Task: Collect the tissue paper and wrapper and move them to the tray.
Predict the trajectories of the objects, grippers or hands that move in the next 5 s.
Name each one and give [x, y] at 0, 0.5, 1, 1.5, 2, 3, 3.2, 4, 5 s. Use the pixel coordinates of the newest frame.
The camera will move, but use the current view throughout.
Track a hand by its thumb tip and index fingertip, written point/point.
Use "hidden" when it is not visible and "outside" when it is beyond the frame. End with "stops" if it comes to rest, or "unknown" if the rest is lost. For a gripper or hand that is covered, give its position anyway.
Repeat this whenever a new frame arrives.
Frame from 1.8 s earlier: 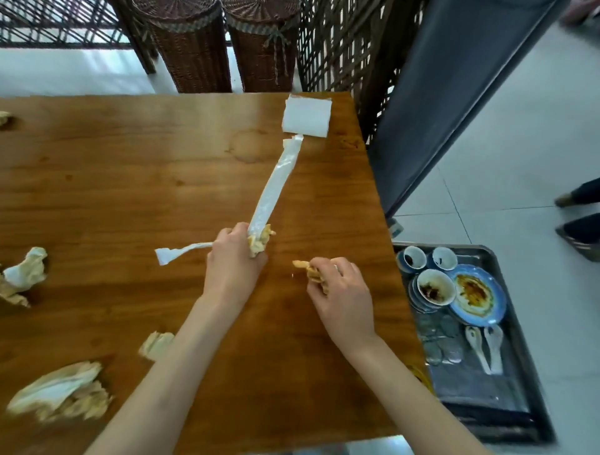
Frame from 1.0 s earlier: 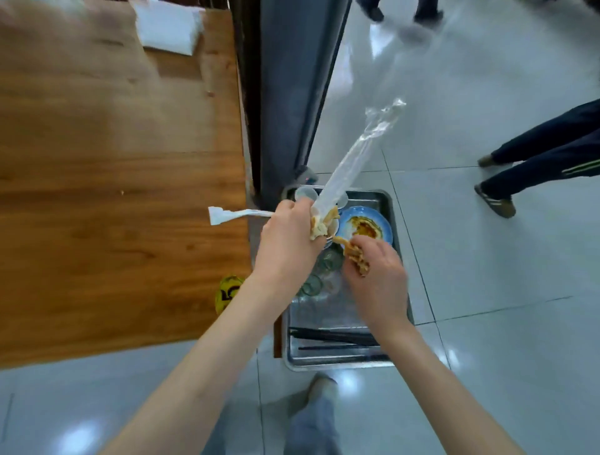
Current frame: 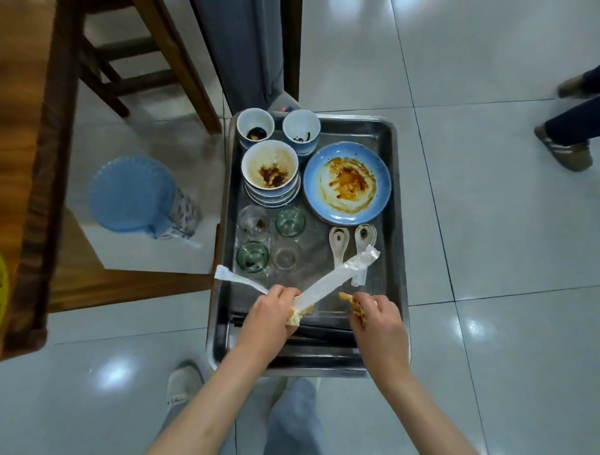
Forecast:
bunch of long white wrappers and tissue: [300, 308] [308, 300] [305, 296] [313, 295] [321, 290] [318, 291] [321, 292] [289, 298] [289, 298]
crumpled brown-stained tissue: [354, 305] [350, 309] [342, 305] [339, 302] [344, 304] [341, 316] [341, 316] [311, 325] [311, 325]
left hand: [296, 320]/[302, 289] [292, 306]/[309, 275] [294, 305]/[312, 278] [312, 305]/[322, 277] [313, 304]/[325, 265] [299, 297]/[317, 277] [303, 300]/[322, 276] [196, 287]/[186, 225] outside
right hand: [352, 315]/[356, 303] [354, 327]/[355, 313] [342, 320]/[340, 303] [341, 322]/[340, 295] [333, 320]/[346, 294] [353, 315]/[351, 298] [352, 311]/[352, 294] [276, 321]/[289, 265] outside

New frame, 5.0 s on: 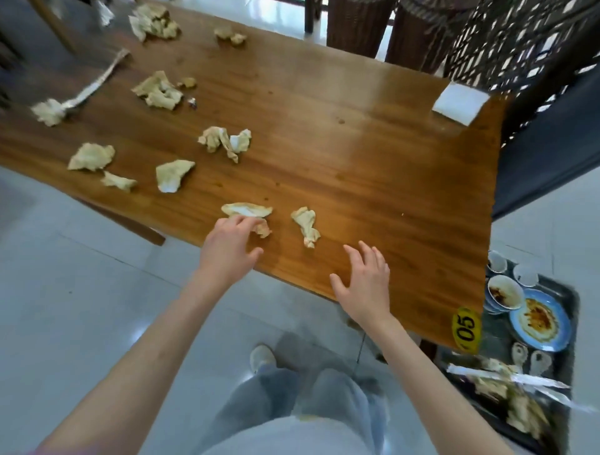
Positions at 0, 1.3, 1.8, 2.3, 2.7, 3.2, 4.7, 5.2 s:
crumpled yellow and white tissue: [247, 216] [197, 166] [178, 170] [160, 151] [142, 149] [133, 158] [102, 103] [86, 107]
twisted yellowish tissue: [306, 226] [268, 177] [226, 139] [215, 135] [211, 138] [191, 141] [166, 120] [160, 87]
ragged stained tissue: [225, 142] [225, 142] [218, 138] [217, 140] [214, 142] [194, 146] [171, 125] hidden
yellowish tissue wad: [173, 174] [158, 158] [162, 173] [149, 155] [134, 155] [126, 166] [137, 162] [137, 162]
broad crumpled yellow tissue: [91, 157] [91, 157] [91, 157] [91, 157] [91, 157] [86, 155] [100, 113] hidden
left hand: [264, 245]/[260, 214] [194, 167]/[197, 156] [168, 173]/[178, 161] [147, 152]/[158, 138] [136, 154]/[139, 138] [140, 173]/[125, 149] [92, 110]/[92, 92] [81, 115]/[82, 93]
right hand: [331, 272]/[345, 246] [275, 186]/[271, 174] [227, 149]/[229, 135] [199, 145]/[224, 120] [218, 143]/[213, 130] [198, 148]/[191, 132] [172, 129]/[168, 109] [162, 95]/[170, 71]

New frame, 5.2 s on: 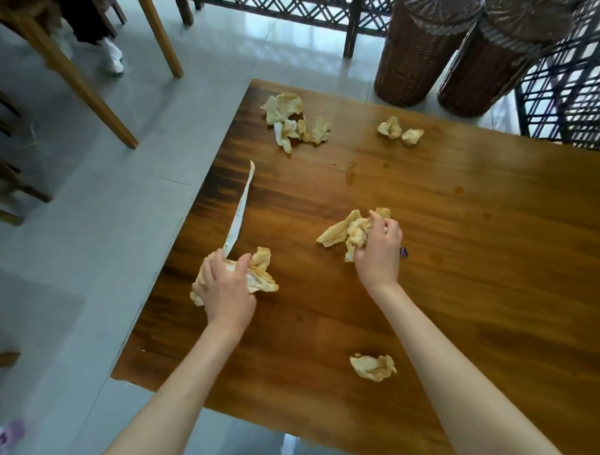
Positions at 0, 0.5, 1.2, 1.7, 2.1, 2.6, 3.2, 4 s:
crumpled yellow and white tissue: [257, 272] [257, 272] [246, 277] [357, 337] [363, 348] [350, 343] [351, 345] [366, 355]
twisted yellowish tissue: [359, 235] [348, 227] [352, 240] [377, 250] [375, 252] [377, 253] [400, 253] [400, 258]
yellowish tissue wad: [373, 367] [373, 367] [373, 367] [373, 367] [373, 367] [373, 367] [373, 367] [376, 349]
long white chopstick wrapper: [239, 214] [256, 219] [232, 224] [327, 275] [334, 270] [340, 269] [337, 277] [343, 286]
folded yellow tissue pieces: [343, 230] [333, 228] [337, 242] [359, 253] [358, 257] [360, 257] [380, 255] [381, 261]
left hand: [251, 285]/[246, 251] [251, 282]/[244, 260] [245, 280]/[236, 261] [354, 333]/[356, 319] [356, 356]/[362, 330] [337, 337]/[344, 322] [346, 337]/[350, 326] [363, 361]/[365, 343]
right hand: [361, 245]/[372, 212] [325, 239]/[351, 207] [360, 244]/[359, 230] [373, 251]/[382, 239] [374, 256]/[382, 241] [377, 256]/[383, 241] [397, 255]/[404, 245] [397, 260]/[405, 248]

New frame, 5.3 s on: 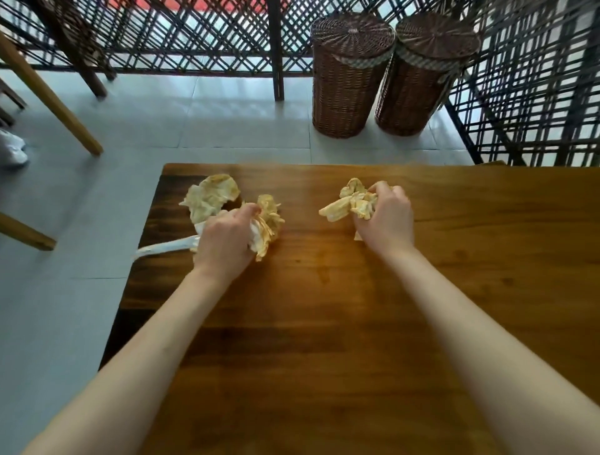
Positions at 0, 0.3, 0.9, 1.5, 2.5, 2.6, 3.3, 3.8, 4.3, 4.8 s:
crumpled yellow and white tissue: [262, 225] [259, 225] [264, 217] [267, 232] [390, 409] [406, 434] outside outside outside outside
twisted yellowish tissue: [356, 205] [346, 205] [344, 206] [342, 216] [463, 356] [471, 373] outside outside outside outside
long white chopstick wrapper: [167, 247] [163, 232] [167, 236] [219, 215] [337, 375] [348, 397] outside outside hidden hidden
folded yellow tissue pieces: [336, 210] [327, 212] [323, 212] [321, 217] [426, 347] [432, 363] [592, 441] outside outside outside
clump of stained tissues: [212, 197] [210, 193] [219, 194] [253, 214] [366, 352] [378, 375] [504, 451] outside outside outside
pair of small tissue balls: [353, 188] [353, 187] [348, 186] [349, 204] hidden hidden hidden hidden hidden hidden
left hand: [242, 233]/[253, 205] [249, 242]/[249, 212] [273, 225]/[245, 189] [258, 237]/[264, 219] [376, 442]/[392, 405] outside/[408, 435] outside outside outside outside
right hand: [354, 208]/[369, 196] [346, 203]/[359, 189] [327, 211]/[353, 182] [351, 221]/[347, 203] [455, 371]/[461, 343] [465, 390]/[469, 359] outside outside outside outside

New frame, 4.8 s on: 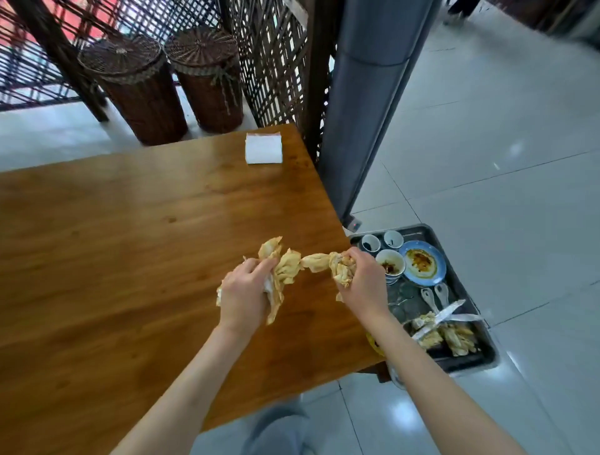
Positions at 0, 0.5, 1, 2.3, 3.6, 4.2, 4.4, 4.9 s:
crumpled yellow and white tissue: [277, 274] [367, 247] [476, 271] [438, 328] [438, 333] stops
twisted yellowish tissue: [339, 267] [417, 242] [509, 268] [458, 321] [455, 321] stops
long white chopstick wrapper: hidden hidden hidden [371, 330] [368, 351] [372, 355] [376, 350] [372, 350]
folded yellow tissue pieces: [317, 263] [384, 241] [471, 267] hidden hidden hidden hidden hidden
clump of stained tissues: [270, 250] [348, 227] [447, 254] [424, 319] hidden hidden hidden hidden
left hand: [271, 291]/[274, 266] [350, 264]/[354, 239] [454, 282]/[457, 264] [421, 347]/[429, 322] [415, 361]/[421, 321] [415, 355]/[416, 319] [424, 356]/[418, 319] [411, 352]/[415, 321]
right hand: [334, 274]/[339, 264] [399, 247]/[402, 242] [482, 273]/[486, 268] [452, 329]/[452, 313] [452, 331]/[449, 315] [457, 330]/[451, 314] [455, 330]/[450, 315] [457, 329]/[449, 319]

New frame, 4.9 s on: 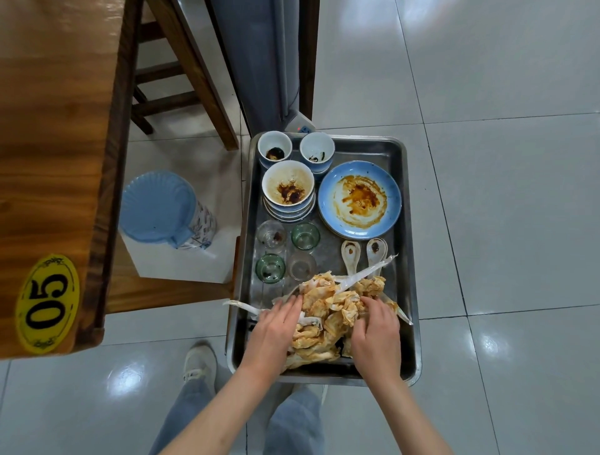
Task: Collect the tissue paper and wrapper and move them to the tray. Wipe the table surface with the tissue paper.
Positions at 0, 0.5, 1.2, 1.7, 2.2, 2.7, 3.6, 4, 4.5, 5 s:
crumpled yellow and white tissue: [314, 317] [308, 317] [291, 327] [291, 327] [291, 327] [291, 327] hidden hidden hidden hidden
twisted yellowish tissue: [349, 306] [347, 305] [332, 310] [332, 310] [332, 310] [332, 310] hidden hidden hidden hidden
long white chopstick wrapper: [246, 307] [240, 311] [283, 314] [283, 314] [283, 314] hidden hidden hidden hidden hidden
left hand: [276, 329]/[299, 286] [265, 339]/[287, 292] [261, 323]/[276, 280] [204, 299]/[218, 247] outside outside outside outside outside outside
right hand: [362, 316]/[361, 297] [360, 315]/[362, 290] [358, 301]/[364, 269] [319, 289]/[335, 244] [80, 218]/[112, 144] outside outside outside outside outside

